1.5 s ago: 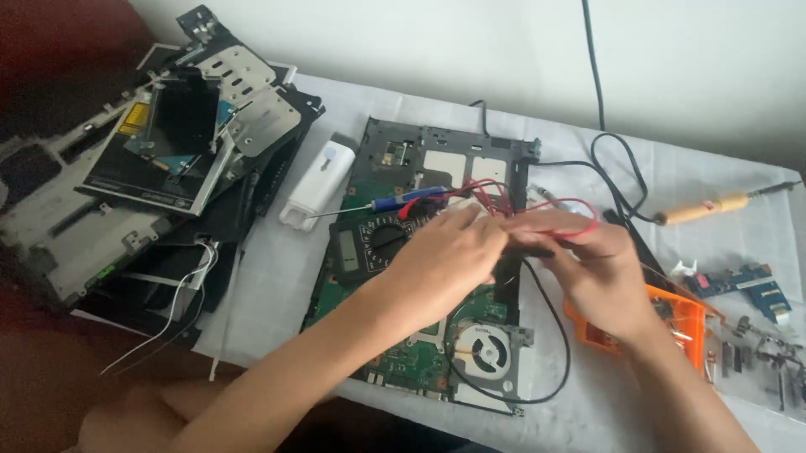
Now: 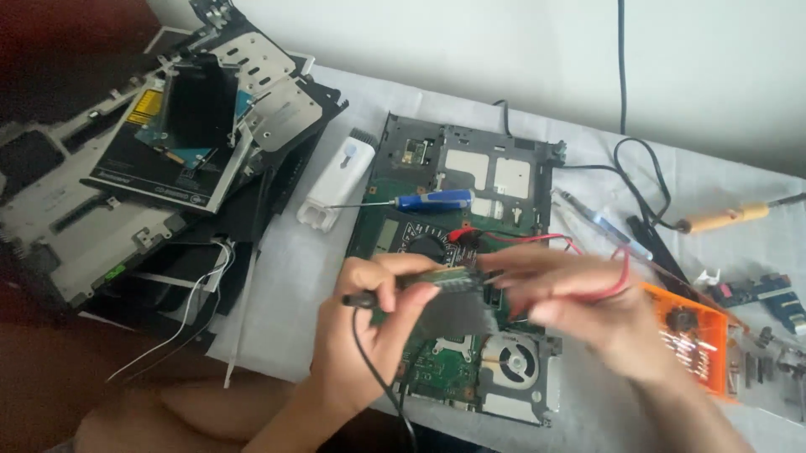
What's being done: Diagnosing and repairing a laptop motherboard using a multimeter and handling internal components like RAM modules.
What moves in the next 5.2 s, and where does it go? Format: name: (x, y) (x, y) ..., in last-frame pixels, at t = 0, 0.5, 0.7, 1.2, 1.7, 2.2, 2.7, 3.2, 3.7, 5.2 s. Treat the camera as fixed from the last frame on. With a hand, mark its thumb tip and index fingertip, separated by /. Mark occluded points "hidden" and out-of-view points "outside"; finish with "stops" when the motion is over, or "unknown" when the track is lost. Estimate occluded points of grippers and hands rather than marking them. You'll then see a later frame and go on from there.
black test probe with lead: (365, 299) (283, 266) (316, 281) (373, 291) (392, 292) (391, 294) (400, 304) (350, 333) (361, 353) (366, 384)
red test lead: (604, 287) (598, 254) (605, 231) (589, 231) (586, 233) (587, 233) (579, 239) (572, 244) (567, 247) (483, 212)
silver metal card cage module: (447, 299) (540, 260) (548, 236) (529, 246) (526, 248) (526, 249) (517, 252) (512, 257) (509, 260) (497, 324)
left hand: (425, 296)/(384, 301) (291, 261)/(340, 265) (331, 282)/(362, 274) (398, 301)/(398, 283) (411, 300)/(406, 286) (411, 300)/(405, 288) (415, 309)/(408, 295) (380, 336)/(378, 322) (393, 356)/(382, 342) (466, 251)/(468, 246)
right hand: (542, 299)/(528, 295) (568, 285)/(558, 273) (588, 247)/(576, 247) (567, 248)/(549, 249) (563, 253)/(546, 253) (565, 253)/(554, 258) (555, 261)/(544, 263) (549, 264)/(540, 269) (546, 267)/(536, 270) (510, 343)/(505, 327)

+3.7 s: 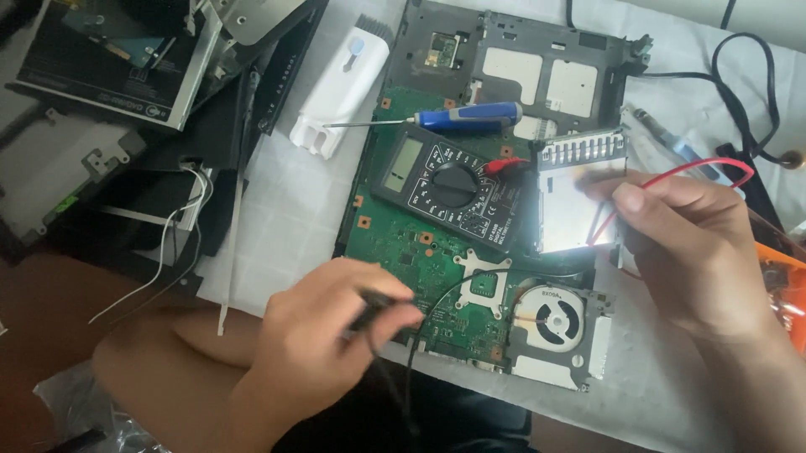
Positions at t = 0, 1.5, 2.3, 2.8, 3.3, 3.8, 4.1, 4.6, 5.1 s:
black digital multimeter: (452, 187) (452, 187) (452, 187) (452, 187) (452, 187) (445, 178) (452, 190) (475, 208) (451, 216)
black test probe with lead: (375, 303) (381, 338) (381, 338) (381, 338) (381, 338) (381, 338) (381, 338) hidden hidden
red test lead: (670, 172) (580, 112) (426, 186) (432, 228) (443, 223) (436, 176) (441, 167) (450, 155) (421, 148)
silver metal card cage module: (579, 191) (563, 285) (521, 294) (525, 277) (587, 242) (661, 275) (680, 251) (743, 232) (743, 232)
left hand: (415, 315)/(400, 298) (541, 183)/(544, 173) (366, 233)/(376, 181) (367, 242)/(386, 216) (375, 241)/(387, 213) (385, 234)/(385, 232) (384, 227)/(400, 211) (390, 222)/(405, 222) (382, 214)/(393, 203)
right hand: (629, 200)/(614, 205) (570, 302)/(565, 282) (534, 314)/(528, 317) (542, 304)/(538, 312) (600, 223)/(584, 229) (636, 251)/(627, 236) (668, 237)/(664, 222) (430, 391)/(377, 354) (599, 289)/(562, 258)

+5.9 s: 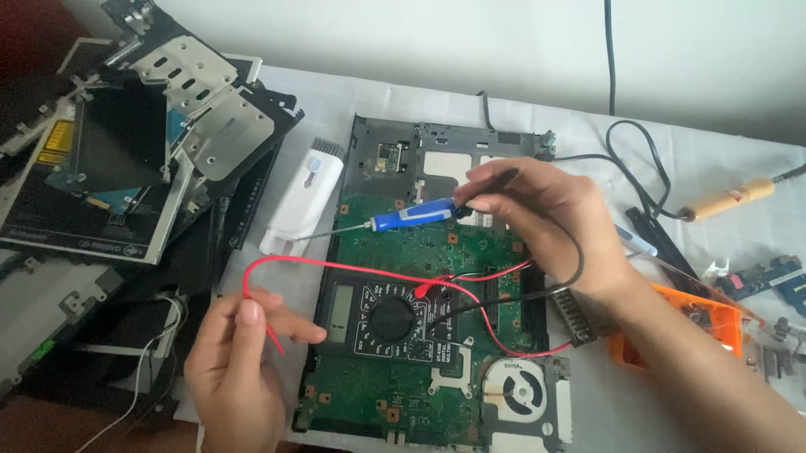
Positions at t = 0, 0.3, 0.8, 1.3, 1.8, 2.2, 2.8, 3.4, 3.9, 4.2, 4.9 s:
black test probe with lead: (485, 194) (484, 190) (471, 196) (456, 201) (457, 211) stops
red test lead: (296, 260) (293, 261) (295, 259) (297, 254) (251, 208) (394, 197) (391, 201) (396, 207) (397, 211) (401, 213) (372, 236)
left hand: (249, 309)/(275, 300) (245, 308)/(273, 303) (255, 308)/(281, 303) (270, 308)/(293, 299) (269, 273)/(278, 239) (383, 260)/(389, 239) (386, 268)/(384, 257) (389, 269)/(387, 258) (395, 272)/(391, 264) (398, 272)/(394, 264) (395, 306)/(394, 287)
right hand: (483, 207)/(468, 174) (479, 204)/(464, 170) (464, 211)/(449, 192) (472, 241)/(462, 169) (479, 389)/(475, 342) (537, 389)/(515, 377) (528, 395)/(511, 395) (524, 396)/(506, 392) (524, 391)/(509, 391) (524, 391)/(510, 391) (532, 393)/(542, 399)

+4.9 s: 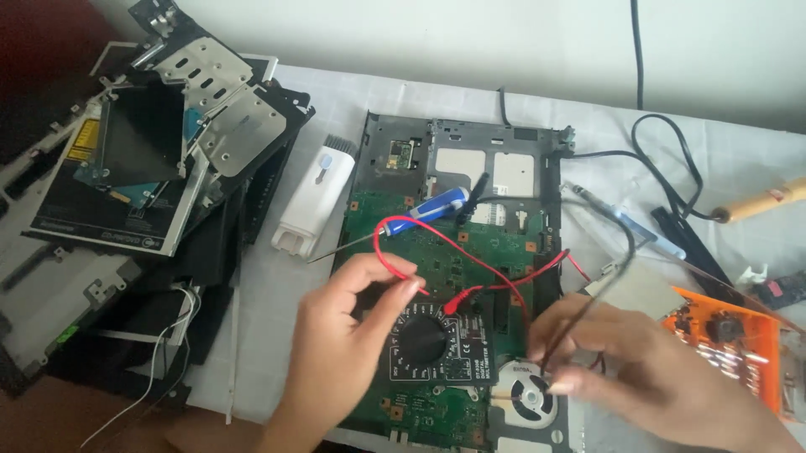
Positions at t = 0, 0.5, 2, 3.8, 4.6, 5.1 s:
black test probe with lead: (474, 198) (474, 198) (474, 198) (408, 165) (437, 183) (442, 181)
red test lead: (388, 220) (573, 221) (692, 186) hidden (561, 161) (517, 147)
blue-handled screwdriver: (405, 223) (405, 223) (389, 141) (365, 147) stops
left hand: (410, 291)/(410, 271) (494, 301)/(540, 253) (384, 157)/(392, 133) (424, 174)/(420, 159) (431, 229)/(438, 184) (430, 229)/(434, 190)
right hand: (549, 383)/(560, 390) (706, 396)/(687, 382) (721, 220)/(684, 224) unknown

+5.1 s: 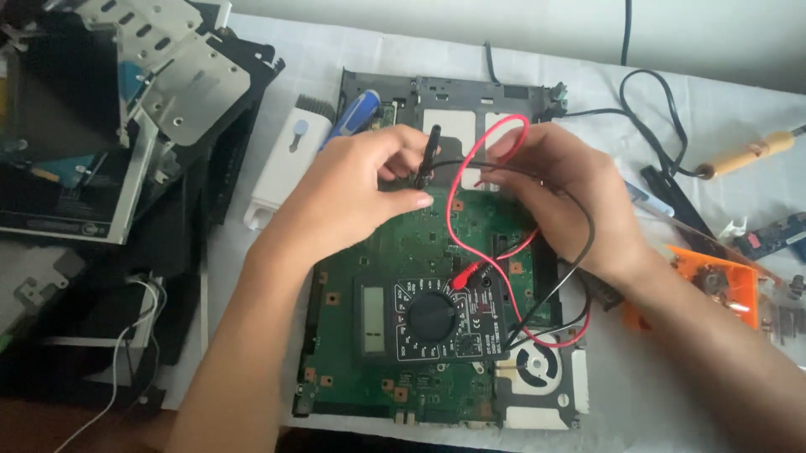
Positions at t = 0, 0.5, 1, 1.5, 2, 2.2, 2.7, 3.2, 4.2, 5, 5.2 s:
black test probe with lead: (428, 156) (424, 150) (423, 151) (422, 150) (427, 151) (446, 133) (514, 199) (523, 195) (542, 206) (525, 217) (527, 234)
red test lead: (506, 120) (495, 125) (486, 140) (484, 141) (493, 131) (536, 110) (605, 88) outside (752, 131) (754, 112) (762, 112)
left hand: (419, 207)/(423, 167) (413, 205)/(426, 160) (414, 202)/(425, 161) (416, 204)/(426, 158) (423, 193)/(430, 157) (446, 188)/(452, 158) (509, 247)/(525, 215) (520, 249)/(538, 210) (539, 241)/(547, 208) (524, 248)/(561, 213) (516, 261)/(557, 199)
right hand: (501, 183)/(500, 158) (496, 189)/(490, 156) (493, 191)/(486, 162) (492, 191)/(487, 164) (499, 189)/(492, 169) (515, 178)/(509, 158) (559, 147)/(564, 123) (701, 133)/(715, 104) (794, 214)/(765, 213) (777, 213)/(763, 215) (765, 212)/(762, 212)

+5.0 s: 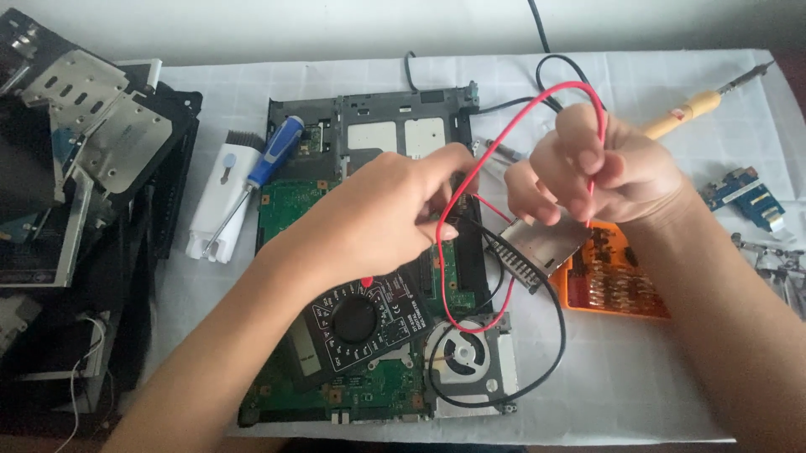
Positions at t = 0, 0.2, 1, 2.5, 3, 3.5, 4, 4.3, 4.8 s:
black test probe with lead: (447, 208) (450, 223) (484, 232) stops
red test lead: (569, 84) (577, 83) (387, 139) (339, 203) (338, 206) (336, 209) (331, 219) (329, 216) (240, 160)
left hand: (438, 235)/(463, 198) (431, 248)/(456, 186) (412, 193)/(413, 178) (359, 231)/(354, 216) (362, 230)/(353, 220) (362, 231)/(354, 220) (360, 232)/(351, 224) (363, 231)/(353, 221) (327, 155)/(308, 136)
right hand: (609, 167)/(599, 171) (604, 168)/(598, 169) (426, 178)/(411, 158) (489, 142)/(471, 140) (489, 143)/(472, 142) (491, 145)/(474, 145) (492, 146)/(474, 146) (492, 146)/(475, 147) (571, 133)/(551, 114)

